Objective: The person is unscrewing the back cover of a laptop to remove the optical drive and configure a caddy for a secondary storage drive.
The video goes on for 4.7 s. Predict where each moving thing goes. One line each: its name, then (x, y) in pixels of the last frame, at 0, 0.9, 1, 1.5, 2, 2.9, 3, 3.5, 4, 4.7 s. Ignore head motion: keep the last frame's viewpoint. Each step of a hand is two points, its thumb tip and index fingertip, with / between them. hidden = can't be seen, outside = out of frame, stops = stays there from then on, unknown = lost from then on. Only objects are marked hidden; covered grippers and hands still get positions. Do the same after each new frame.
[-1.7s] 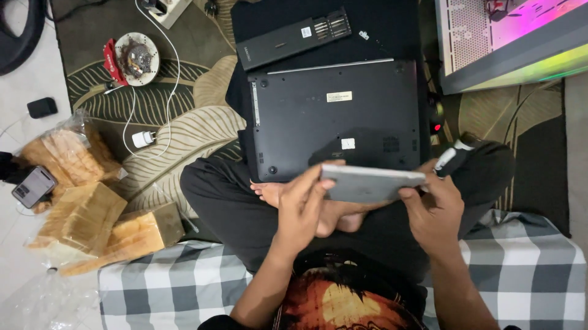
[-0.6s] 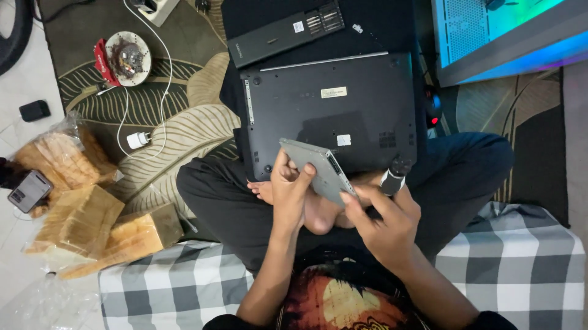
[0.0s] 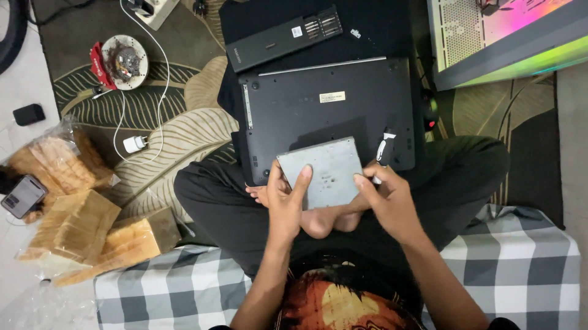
silver optical drive: (323, 174) (312, 117) (309, 117) (314, 129) (314, 133) (327, 119) (329, 118) (332, 123) stops
black and white screwdriver: (383, 156) (437, 49) (442, 32) (432, 9) (401, 18) (420, 17) (412, 32) (392, 67) stops
left hand: (310, 170)/(302, 161) (305, 113)/(293, 96) (302, 111)/(287, 93) (302, 117)/(293, 105) (303, 118)/(292, 109) (328, 113)/(292, 77) (329, 112)/(294, 78) (343, 147)/(334, 97) (345, 156)/(331, 103) (346, 155)/(330, 105)
right hand: (355, 181)/(357, 186) (400, 70)/(480, 25) (405, 44)/(484, 12) (411, 12)/outside (385, 34)/outside (389, 22)/outside (389, 38)/(450, 6) (379, 69)/(428, 40) (372, 69)/(425, 39) (369, 69)/(419, 42)

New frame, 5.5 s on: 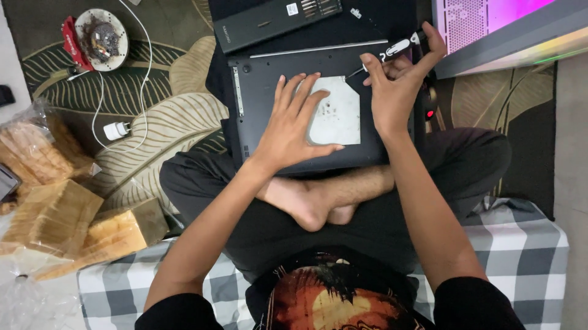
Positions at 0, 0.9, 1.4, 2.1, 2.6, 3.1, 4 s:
black and white screwdriver: (389, 53) (389, 53) (390, 53) (387, 55) (381, 60) (361, 67) (355, 67)
left hand: (342, 147)/(326, 93) (348, 143)/(337, 89) (352, 126)/(344, 83) (350, 122)/(344, 77) (350, 122)/(343, 78) (350, 122)/(338, 79) (352, 125)/(330, 79)
right hand: (368, 56)/(425, 28) (365, 58)/(424, 31) (367, 57)/(426, 29) (366, 65)/(425, 28) (360, 68)/(409, 36) (347, 75)/(373, 41) (350, 76)/(366, 47)

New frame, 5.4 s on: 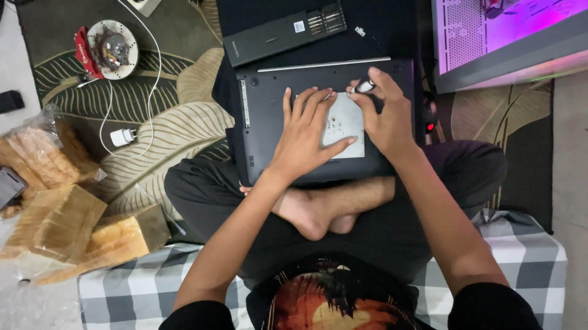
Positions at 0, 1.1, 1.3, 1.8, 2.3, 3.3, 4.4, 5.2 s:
black and white screwdriver: (364, 87) (363, 88) (363, 84) (361, 83) (443, 28) (416, 4) (373, 86) (372, 86)
left hand: (354, 140)/(335, 97) (353, 140)/(334, 97) (353, 139)/(334, 97) (354, 139)/(335, 97) (348, 166)/(337, 94) (346, 154)/(342, 100) (333, 114)/(328, 101) (329, 118)/(324, 112)
right hand: (355, 94)/(374, 66) (356, 93)/(377, 65) (351, 95)/(376, 65) (358, 91)/(371, 67) (410, 39)/(484, 17) (396, 13)/outside (366, 91)/(412, 61) (355, 96)/(407, 62)

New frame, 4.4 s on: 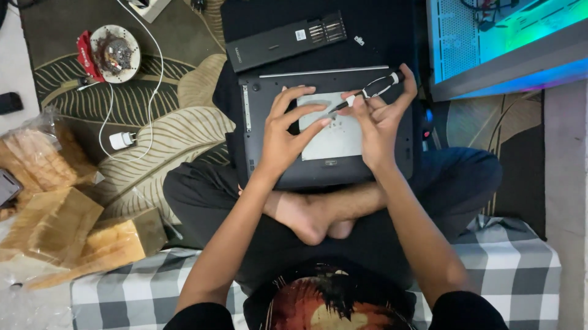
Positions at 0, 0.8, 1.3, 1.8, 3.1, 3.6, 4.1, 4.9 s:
left hand: (330, 119)/(326, 106) (326, 122)/(321, 116) (324, 119)/(320, 116) (324, 122)/(320, 117) (327, 123)/(321, 114) (327, 123)/(322, 117) (326, 122)/(321, 117) (310, 144)/(280, 89)
right hand: (362, 97)/(406, 69) (352, 102)/(402, 70) (353, 100)/(402, 71) (349, 102)/(397, 71) (350, 100)/(400, 71) (348, 102)/(402, 71) stops

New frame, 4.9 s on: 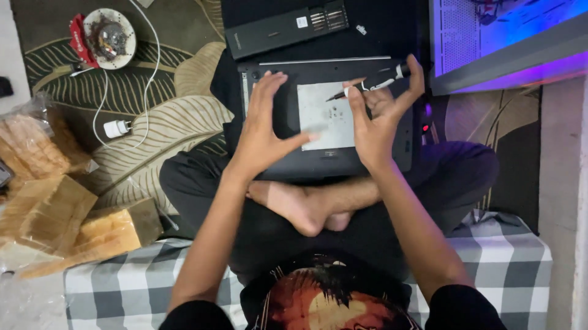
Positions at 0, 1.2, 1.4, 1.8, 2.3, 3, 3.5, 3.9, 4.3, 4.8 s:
black and white screwdriver: (372, 82) (308, 76) (303, 78) (292, 82) (294, 86) (297, 75) (293, 78) (294, 81) (283, 85) (298, 73)
left hand: (315, 137)/(286, 80) (307, 158)/(280, 83) (308, 160)/(281, 84) (306, 159)/(290, 107) (306, 159)/(293, 118) (305, 158)/(294, 118) stops
right hand: (351, 92)/(409, 62) (301, 85)/(317, 56) (297, 91)/(310, 58) (301, 93)/(292, 64) (286, 95)/(289, 69) (291, 90)/(293, 52) (290, 95)/(292, 59) (291, 94)/(292, 64) (291, 94)/(273, 65) (291, 89)/(294, 49)

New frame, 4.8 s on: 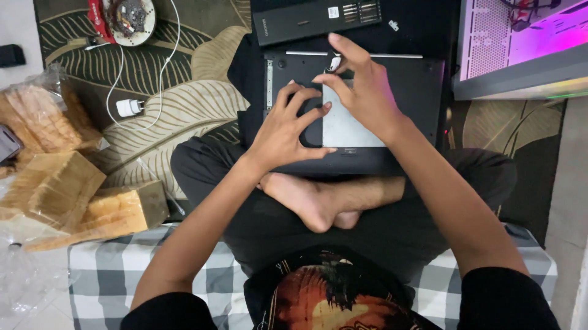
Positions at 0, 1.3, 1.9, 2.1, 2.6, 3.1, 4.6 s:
black and white screwdriver: (334, 62) (338, 61) (334, 58) (338, 59) (343, 63) (335, 59) (410, 90)
left hand: (331, 147)/(328, 107) (334, 148)/(331, 109) (334, 148)/(330, 109) (333, 149)/(331, 108) (334, 148)/(329, 108) (335, 146)/(331, 109) (337, 138)/(348, 103)
right hand: (322, 79)/(336, 36) (321, 80)/(345, 40) (326, 77)/(340, 38) (328, 78)/(344, 39) (327, 76)/(361, 43) (325, 79)/(340, 35) (381, 121)/(385, 99)

